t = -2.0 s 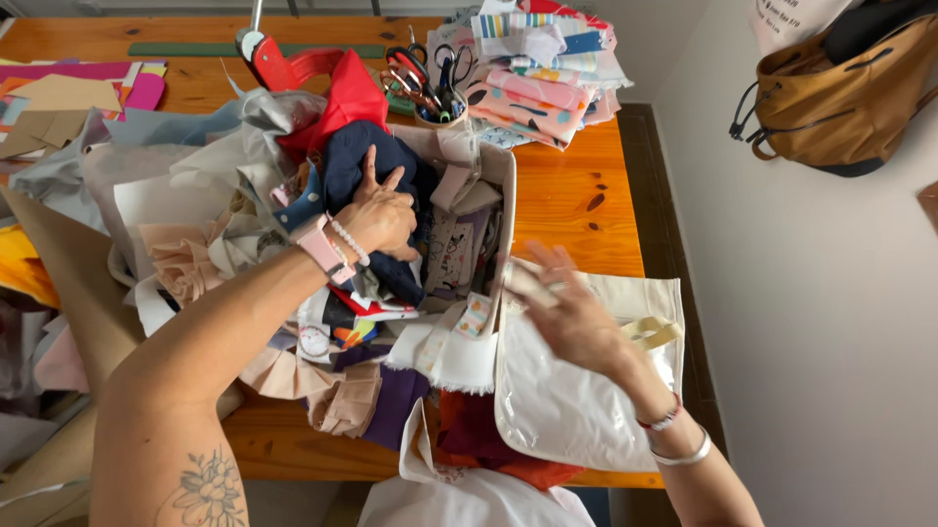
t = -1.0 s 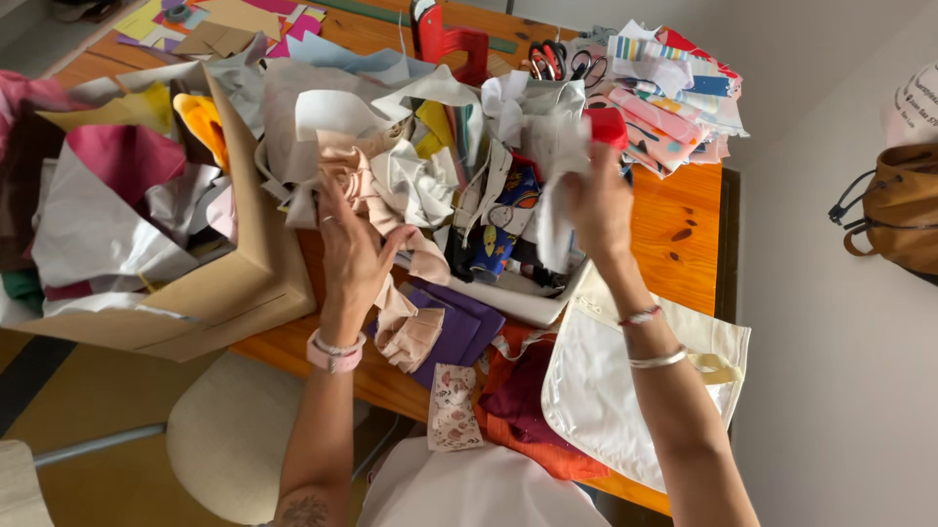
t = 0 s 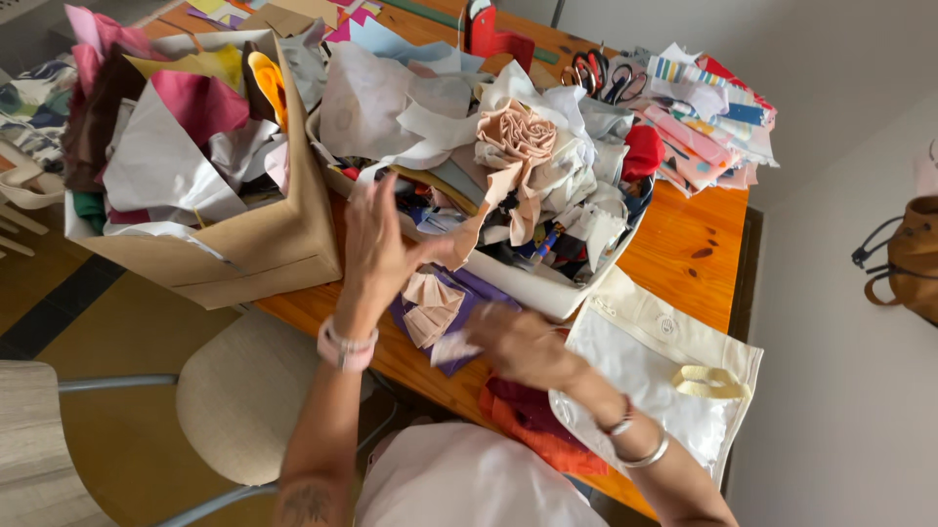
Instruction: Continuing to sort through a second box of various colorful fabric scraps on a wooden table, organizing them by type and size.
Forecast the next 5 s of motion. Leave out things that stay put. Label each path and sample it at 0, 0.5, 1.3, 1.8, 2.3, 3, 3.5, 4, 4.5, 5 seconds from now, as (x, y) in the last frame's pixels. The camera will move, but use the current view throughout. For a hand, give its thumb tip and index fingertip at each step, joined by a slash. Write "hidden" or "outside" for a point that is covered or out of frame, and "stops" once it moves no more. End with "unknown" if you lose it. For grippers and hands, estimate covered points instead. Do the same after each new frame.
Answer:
long peach pleated fabric strip: (514, 139) (514, 139) (514, 139) (514, 139) (536, 166) (529, 165) (596, 136) (784, 54) (659, 56) (624, 87)
short peach pleated fabric scrap: (431, 307) (418, 222) (446, 141) stops
small floral print fabric rectangle: (454, 348) hidden hidden hidden hidden hidden (563, 184) stops
translucent white fabric sheet: (363, 105) (363, 105) (363, 105) (363, 105) (398, 115) (440, 135) (414, 136) stops
cardboard box of fabric scraps: (198, 168) (198, 168) (164, 158) stops
left hand: (460, 245)/(405, 179) (452, 151)/(450, 114) (320, 196)/(321, 191) (397, 143)/(372, 97) (403, 106)/(356, 65) (440, 119)/(440, 87) (589, 158)/(597, 52) (559, 3)/(549, 42) (533, 41)/(520, 16) (419, 32)/(407, 32)
right hand: (479, 337)/(468, 339) (461, 163)/(471, 116) (436, 218)/(435, 219) (554, 69)/(527, 18) (511, 175)/(526, 138) (536, 190)/(532, 143) unknown

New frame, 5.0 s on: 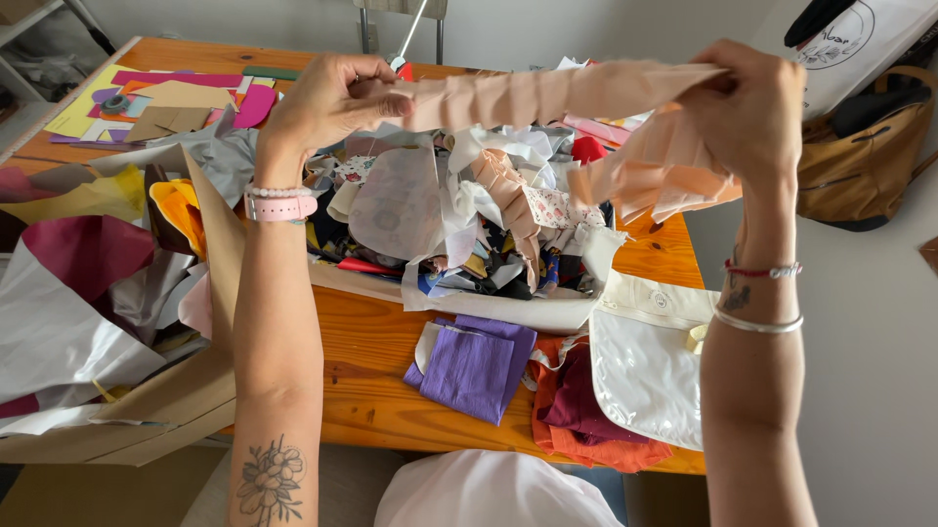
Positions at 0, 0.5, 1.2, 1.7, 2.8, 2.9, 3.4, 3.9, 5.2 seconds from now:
long peach pleated fabric strip: (630, 117) (580, 174) (682, 134) (662, 93) (644, 162) (630, 180) (464, 285) (425, 378) hidden
left hand: (413, 112)/(392, 114) (551, 249)/(551, 194) (485, 133)/(486, 117) (534, 45)/(530, 25) (626, 178)/(648, 174) (635, 268)/(654, 224) (390, 300)/(537, 311) (392, 420)/(419, 334) unknown
right hand: (698, 92)/(694, 87) (595, 124)/(586, 109) (762, 72)/(760, 67) (751, 48)/(767, 66) outside/(760, 29) outside/(712, 42) (460, 237)/(460, 229) (456, 322)/(449, 294) outside

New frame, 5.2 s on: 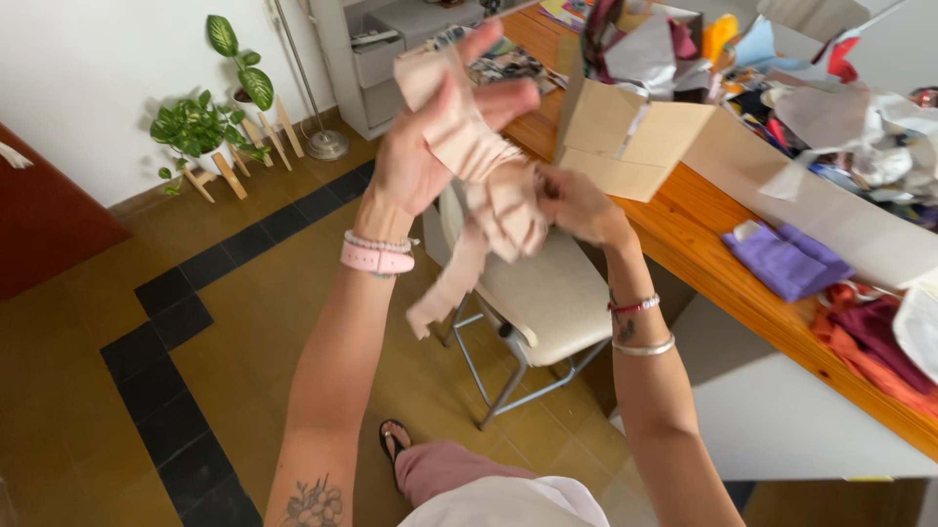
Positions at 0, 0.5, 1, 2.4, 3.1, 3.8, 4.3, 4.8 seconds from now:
long peach pleated fabric strip: (476, 168) (389, 26) outside outside (477, 20) (470, 25) stops
left hand: (464, 95)/(500, 35) (306, 156)/(333, 148) (329, 35)/(376, 68) outside (469, 19)/outside (471, 53)/(485, 40) (656, 215)/(664, 214) (773, 229)/(802, 211)
right hand: (531, 200)/(523, 198) (439, 6)/(434, 5) outside outside (480, 6)/outside (448, 31)/(467, 11) (604, 220)/(619, 204) (747, 273)/(760, 253)

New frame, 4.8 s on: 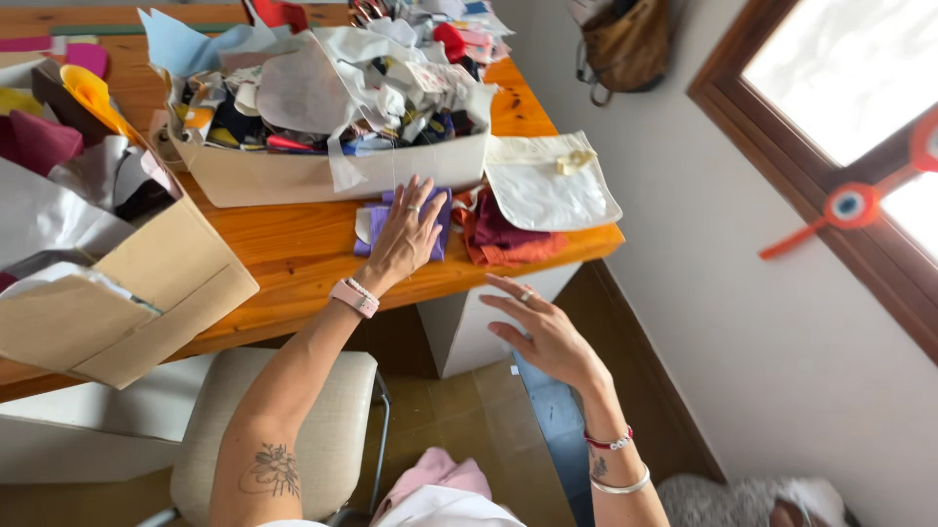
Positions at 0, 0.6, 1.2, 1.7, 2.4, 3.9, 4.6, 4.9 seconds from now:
translucent white fabric sheet: (305, 91) (337, 50) (368, 63) (471, 61) stops
mustard yellow star-print fabric: hidden hidden hidden hidden hidden hidden (238, 118) (203, 82)
light blue fabric piece: (191, 44) (191, 44) (191, 44) (191, 44) (191, 44) (235, 87) (274, 92) (293, 94)
left hand: (441, 226)/(443, 196) (314, 77)/(318, 48) outside (259, 99)/(205, 66) (234, 91)/(223, 92) (226, 151)/(201, 123) (301, 149)/(306, 114) (277, 95)/(275, 109)
right hand: (488, 326)/(475, 297) (491, 133)/(473, 112) (372, 22)/(365, 0) (268, 92)/(258, 54) (255, 93)/(204, 43) (267, 89)/(269, 96) (269, 115)/(225, 84) (260, 85)/(264, 86)

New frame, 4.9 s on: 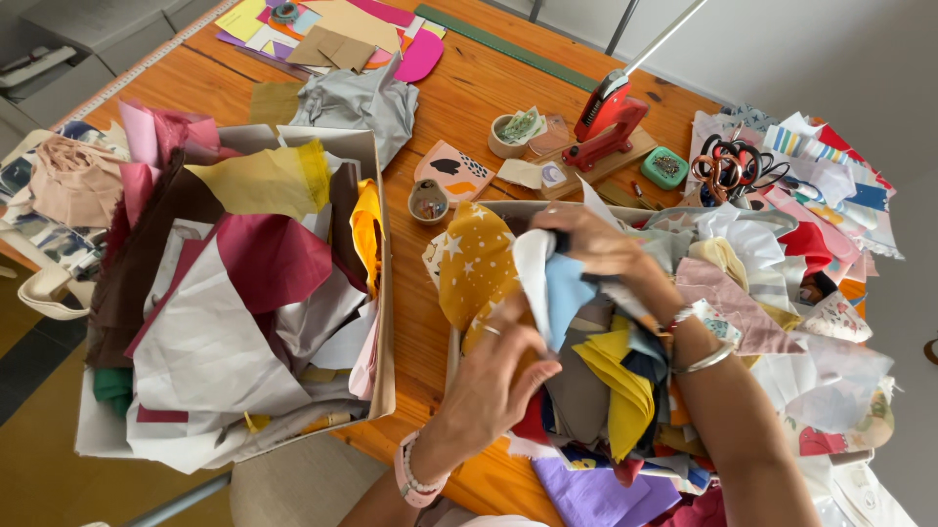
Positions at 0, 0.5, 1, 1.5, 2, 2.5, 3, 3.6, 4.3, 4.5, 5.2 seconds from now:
mustard yellow star-print fabric: (476, 271) (500, 295) (653, 230) (666, 293) (636, 301) (698, 319) (773, 350) stops
grey star-print fabric with floral trim: (535, 278) (581, 327) hidden hidden hidden hidden hidden hidden (608, 290) (562, 349) (643, 359)
light blue fabric piece: (569, 293) (650, 312) (614, 285) (584, 262) (557, 243) (630, 224) (672, 416) stops
navy fabric with white stars: (486, 279) (486, 279) (486, 279) (486, 279) (486, 279) (486, 279) (526, 270) (580, 259) hidden hidden hidden
left hand: (545, 357)/(531, 343) (496, 276)/(464, 226) (587, 222)/(584, 192) (611, 285)/(592, 195) (548, 273)/(508, 257) (584, 300)/(581, 266) (537, 264)/(525, 243) (562, 267)/(549, 258) (582, 331)/(584, 325) (546, 297)/(534, 291) (617, 385)/(616, 328)
right hand: (540, 258)/(544, 249) (594, 286)/(597, 300) (580, 267)/(569, 264) (676, 210)/(616, 199) (654, 286)/(625, 266) (667, 237)/(641, 203) (603, 299)/(595, 305) (629, 303)/(598, 301) (675, 307)/(625, 323) (690, 313)/(642, 324) (737, 308)/(694, 321)

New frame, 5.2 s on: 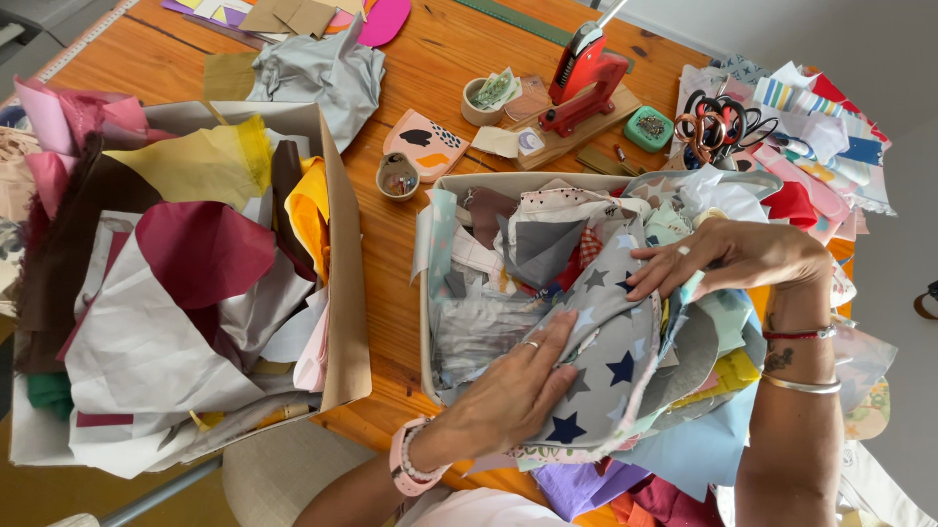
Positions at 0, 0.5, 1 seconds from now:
grey star-print fabric with floral trim: (601, 344) (597, 391) (633, 396)
left hand: (574, 373)/(576, 311) (517, 331)/(513, 304) (516, 358)/(531, 332)
right hand: (696, 289)/(654, 303) (563, 341)/(583, 354) (614, 343)/(557, 296)

